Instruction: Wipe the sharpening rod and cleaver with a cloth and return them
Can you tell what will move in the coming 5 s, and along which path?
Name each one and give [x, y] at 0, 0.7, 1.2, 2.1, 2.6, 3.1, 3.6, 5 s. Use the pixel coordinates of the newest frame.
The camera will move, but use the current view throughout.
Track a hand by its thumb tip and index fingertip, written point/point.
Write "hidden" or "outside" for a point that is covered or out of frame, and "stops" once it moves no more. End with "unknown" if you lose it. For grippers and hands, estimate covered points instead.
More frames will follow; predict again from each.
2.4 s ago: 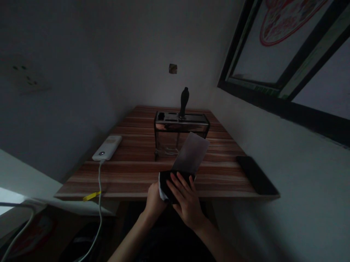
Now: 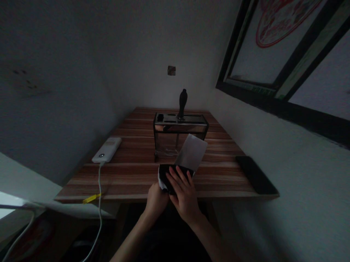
black cloth with white edge: [174, 178] [191, 151] [196, 141] [172, 184] [180, 179] [191, 157] [198, 144] [180, 178]
left hand: [167, 188]/[170, 186] [173, 183]/[172, 183] [172, 183]/[172, 183] [167, 190]/[169, 189] [169, 187]/[172, 185] [172, 184]/[172, 180] [172, 184]/[171, 182] [168, 187]/[172, 184]
right hand: [170, 191]/[166, 174] [186, 161]/[184, 147] [190, 151]/[189, 136] [169, 199]/[164, 180] [178, 193]/[171, 176] [186, 169]/[183, 154] [188, 153]/[190, 137] [171, 188]/[167, 171]

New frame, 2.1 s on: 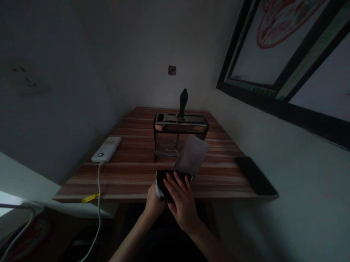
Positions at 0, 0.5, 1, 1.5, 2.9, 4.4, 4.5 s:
black cloth with white edge: [172, 184] [180, 180] [192, 158] [198, 145] [180, 178] [190, 158] [192, 154]
left hand: [167, 191]/[169, 190] [168, 188]/[172, 185] [172, 185]/[172, 181] [172, 185]/[171, 182] [168, 188]/[172, 185] [172, 184]/[172, 182] [172, 184]/[172, 182]
right hand: [169, 200]/[164, 181] [178, 193]/[171, 176] [186, 170]/[183, 154] [188, 154]/[191, 137] [171, 188]/[167, 172] [181, 167]/[179, 152] [182, 163]/[180, 149]

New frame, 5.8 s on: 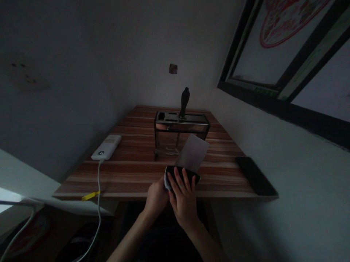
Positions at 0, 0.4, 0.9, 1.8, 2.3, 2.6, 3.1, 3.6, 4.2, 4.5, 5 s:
black cloth with white edge: [181, 179] [183, 175] [188, 164] [201, 142] [192, 162] [183, 179] [184, 177] [190, 164] [199, 142] [200, 142] [191, 165]
right hand: [172, 190]/[168, 174] [173, 186]/[170, 171] [179, 174]/[176, 159] [191, 149]/[192, 134] [183, 172]/[181, 157] [175, 191]/[171, 175] [175, 188]/[172, 173] [181, 174]/[179, 160] [189, 152]/[188, 139] [190, 151]/[190, 137] [182, 176]/[179, 160]

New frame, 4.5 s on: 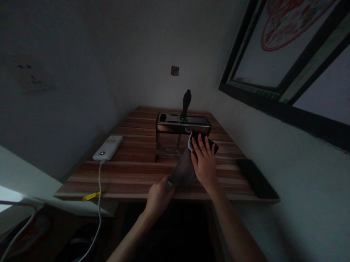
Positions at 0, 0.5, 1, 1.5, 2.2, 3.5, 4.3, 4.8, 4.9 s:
black cloth with white edge: [202, 144] [193, 167] [184, 182] [187, 176] hidden [192, 169] [185, 181] [187, 174] [189, 171]
left hand: [173, 184]/[172, 184] [173, 185]/[173, 183] [169, 187]/[174, 177] [172, 187]/[174, 180] stops
right hand: [192, 153]/[192, 139] [184, 178]/[181, 162] [174, 194]/[171, 178] [178, 186]/[175, 171] unknown

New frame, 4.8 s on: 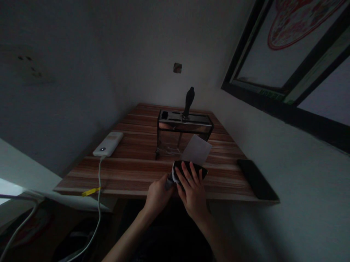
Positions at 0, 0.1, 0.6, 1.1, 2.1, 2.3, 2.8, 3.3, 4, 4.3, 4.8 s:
black cloth with white edge: [188, 172] [190, 170] [197, 154] [202, 145] [188, 173] [184, 179] [184, 179] [190, 167] [202, 142] [202, 145] [190, 171]
right hand: [180, 183]/[176, 169] [181, 181]/[177, 167] [188, 164]/[185, 150] [193, 154]/[191, 140] [178, 185]/[175, 170] [175, 191]/[171, 176] [175, 190]/[170, 175] [181, 178]/[177, 163] [193, 151]/[191, 138] [193, 153]/[191, 140] [181, 182]/[176, 167]

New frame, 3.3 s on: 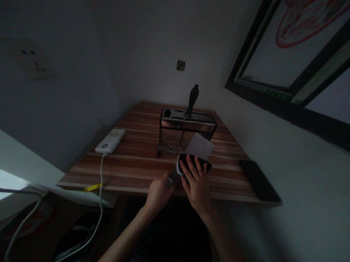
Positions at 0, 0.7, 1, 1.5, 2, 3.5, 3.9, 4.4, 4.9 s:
black cloth with white edge: [193, 166] [205, 142] [205, 144] [192, 170] [187, 179] [206, 140] [201, 149] [186, 179] [188, 174]
right hand: [184, 177]/[180, 162] [196, 151]/[195, 137] [196, 153]/[195, 139] [183, 181]/[179, 166] [177, 190]/[173, 175] [195, 147]/[196, 132] [190, 157]/[190, 143] [175, 191]/[172, 175] [177, 184]/[175, 169]

